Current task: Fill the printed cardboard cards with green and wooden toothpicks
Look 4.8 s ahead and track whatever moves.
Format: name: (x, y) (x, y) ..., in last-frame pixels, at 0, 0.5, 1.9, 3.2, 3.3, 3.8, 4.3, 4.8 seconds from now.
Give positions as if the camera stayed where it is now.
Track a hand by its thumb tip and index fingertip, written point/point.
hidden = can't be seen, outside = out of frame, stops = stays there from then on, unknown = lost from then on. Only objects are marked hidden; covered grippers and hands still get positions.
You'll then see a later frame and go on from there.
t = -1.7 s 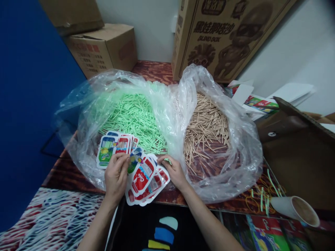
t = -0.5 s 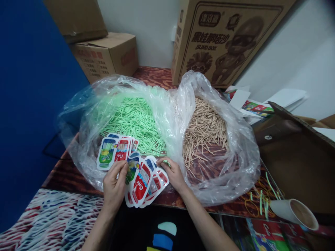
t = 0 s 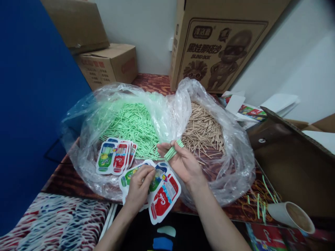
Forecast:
green and red soda-print card pouch: (158, 190) (165, 185) (180, 186) (178, 182) (178, 182) (176, 178) (186, 152) (177, 151)
bunch of wooden toothpicks: hidden hidden hidden hidden (189, 155) (197, 168) (195, 178) (196, 170)
left hand: (154, 171)/(157, 175) (159, 170)/(162, 170) (181, 183)/(187, 187) (180, 178)/(185, 180) (181, 179)/(185, 180) (181, 175)/(181, 178) (191, 151)/(187, 152) (183, 150)/(179, 150)
right hand: (174, 142)/(172, 148) (173, 171)/(170, 159) (184, 161)/(190, 162) (185, 153)/(185, 154) (186, 152)/(186, 154) (195, 159)/(197, 162) (191, 168)/(188, 170) (193, 160)/(193, 162)

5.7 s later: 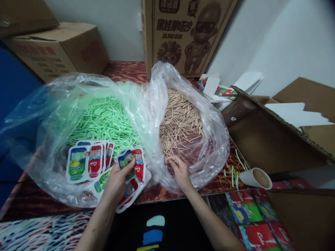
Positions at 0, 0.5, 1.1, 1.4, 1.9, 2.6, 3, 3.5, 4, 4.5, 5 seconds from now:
green and red soda-print card pouch: (132, 163) (131, 165) (137, 169) (139, 171) (144, 174) (147, 176) (148, 176) (148, 176) (149, 175) (152, 170) (150, 170)
bunch of wooden toothpicks: (173, 161) (172, 162) (171, 162) (172, 162) (173, 162) (165, 156) (161, 152) (155, 150) (149, 163) hidden hidden
left hand: (137, 159)/(135, 157) (134, 162)/(132, 159) (140, 166)/(139, 164) (142, 169)/(141, 168) (145, 171)/(144, 172) (146, 174)/(146, 177) (149, 174)/(150, 176) (148, 174)/(148, 176) (149, 176)/(150, 173) (149, 169)/(151, 169) (147, 170)/(149, 169)
right hand: (170, 160)/(167, 162) (169, 161)/(165, 163) (168, 161)/(165, 163) (168, 160)/(165, 163) (168, 161)/(165, 163) (160, 155)/(156, 156) (155, 151)/(152, 153) (154, 139)/(153, 145) (148, 161)/(147, 164) (160, 148)/(159, 152) (159, 146)/(157, 150)

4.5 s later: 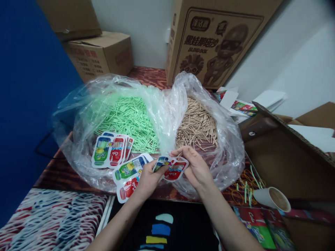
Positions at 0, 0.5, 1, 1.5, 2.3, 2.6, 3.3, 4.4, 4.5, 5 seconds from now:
green and red soda-print card pouch: (171, 167) (168, 168) (166, 171) (161, 177) (103, 148) stops
bunch of green toothpicks: hidden hidden hidden hidden hidden hidden hidden (161, 147) (160, 149) (161, 154)
left hand: (169, 166)/(169, 167) (166, 166)/(167, 167) (164, 168)/(163, 174) (161, 172)/(160, 178) (102, 143)/(100, 141) (116, 149)/(112, 140) (149, 168)/(150, 160) (149, 167)/(151, 160) (149, 167)/(151, 159) (162, 165)/(165, 148)
right hand: (184, 148)/(181, 152) (183, 146)/(180, 150) (179, 154)/(181, 146) (174, 161)/(173, 158) (164, 143)/(160, 138) (165, 145)/(160, 145) (163, 146)/(163, 145) (158, 147)/(157, 148) (157, 151)/(157, 153) (157, 160)/(152, 153)

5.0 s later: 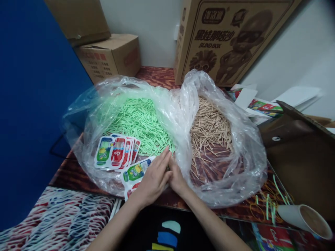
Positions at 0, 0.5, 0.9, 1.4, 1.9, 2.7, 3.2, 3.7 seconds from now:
green and red soda-print card pouch: (138, 180) (144, 182) (145, 182) (147, 176) (146, 183) (153, 187) (159, 187) (170, 189)
bunch of green toothpicks: (169, 159) (169, 164) (169, 165) (169, 164) (168, 165) (169, 165) (176, 150) (176, 156)
left hand: (170, 172)/(174, 153) (147, 168)/(146, 160) (144, 165)/(145, 168) (141, 164)/(144, 162) (139, 166)/(142, 166) (146, 170)/(149, 170) (152, 168)/(155, 169) (162, 167)/(164, 169)
right hand: (164, 166)/(159, 158) (164, 163)/(161, 165) (163, 164)/(160, 166) (164, 164)/(160, 166) (163, 164)/(160, 166) (163, 164)/(160, 166) (176, 143)/(176, 144) (169, 158)/(166, 158)

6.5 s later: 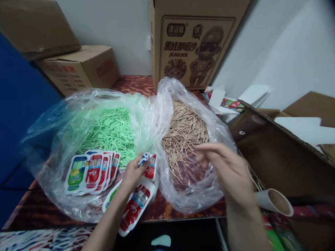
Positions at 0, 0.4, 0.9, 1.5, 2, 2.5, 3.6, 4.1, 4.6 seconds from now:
green and red soda-print card pouch: (148, 165) (163, 172) (156, 169) (154, 172) (153, 165) (177, 160) hidden (141, 162) (138, 174)
bunch of wooden toothpicks: hidden hidden hidden (194, 140) (190, 151) hidden (181, 167) (181, 177) (180, 178)
left hand: (149, 162)/(151, 160) (165, 171)/(169, 170) (160, 167)/(159, 169) (159, 170)/(158, 171) (159, 165)/(159, 165) (182, 160)/(180, 158) unknown
right hand: (201, 155)/(194, 153) (171, 154)/(174, 153) (195, 140)/(189, 134) (195, 138)/(194, 141) (190, 152)/(192, 156) (180, 163)/(183, 168) (181, 166)/(180, 167) (179, 176)/(175, 178) (177, 176)/(174, 179)

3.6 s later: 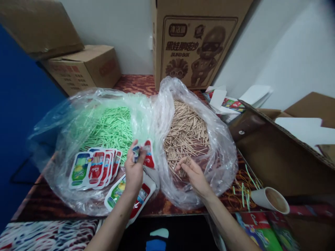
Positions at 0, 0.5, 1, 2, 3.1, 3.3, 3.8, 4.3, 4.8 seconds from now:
green and red soda-print card pouch: hidden (143, 159) (139, 170) (146, 168) (156, 178) (159, 179) (162, 182) (154, 180) (101, 177)
bunch of wooden toothpicks: (181, 165) (181, 174) (180, 175) (179, 176) (176, 156) (175, 155) (171, 163) hidden hidden
right hand: (181, 164)/(180, 164) (178, 173)/(174, 175) (177, 173)/(173, 176) (176, 175)/(172, 178) (178, 159)/(174, 160) (178, 153)/(176, 152) (171, 155)/(171, 160) (165, 169)/(160, 169) (138, 166)/(134, 163)

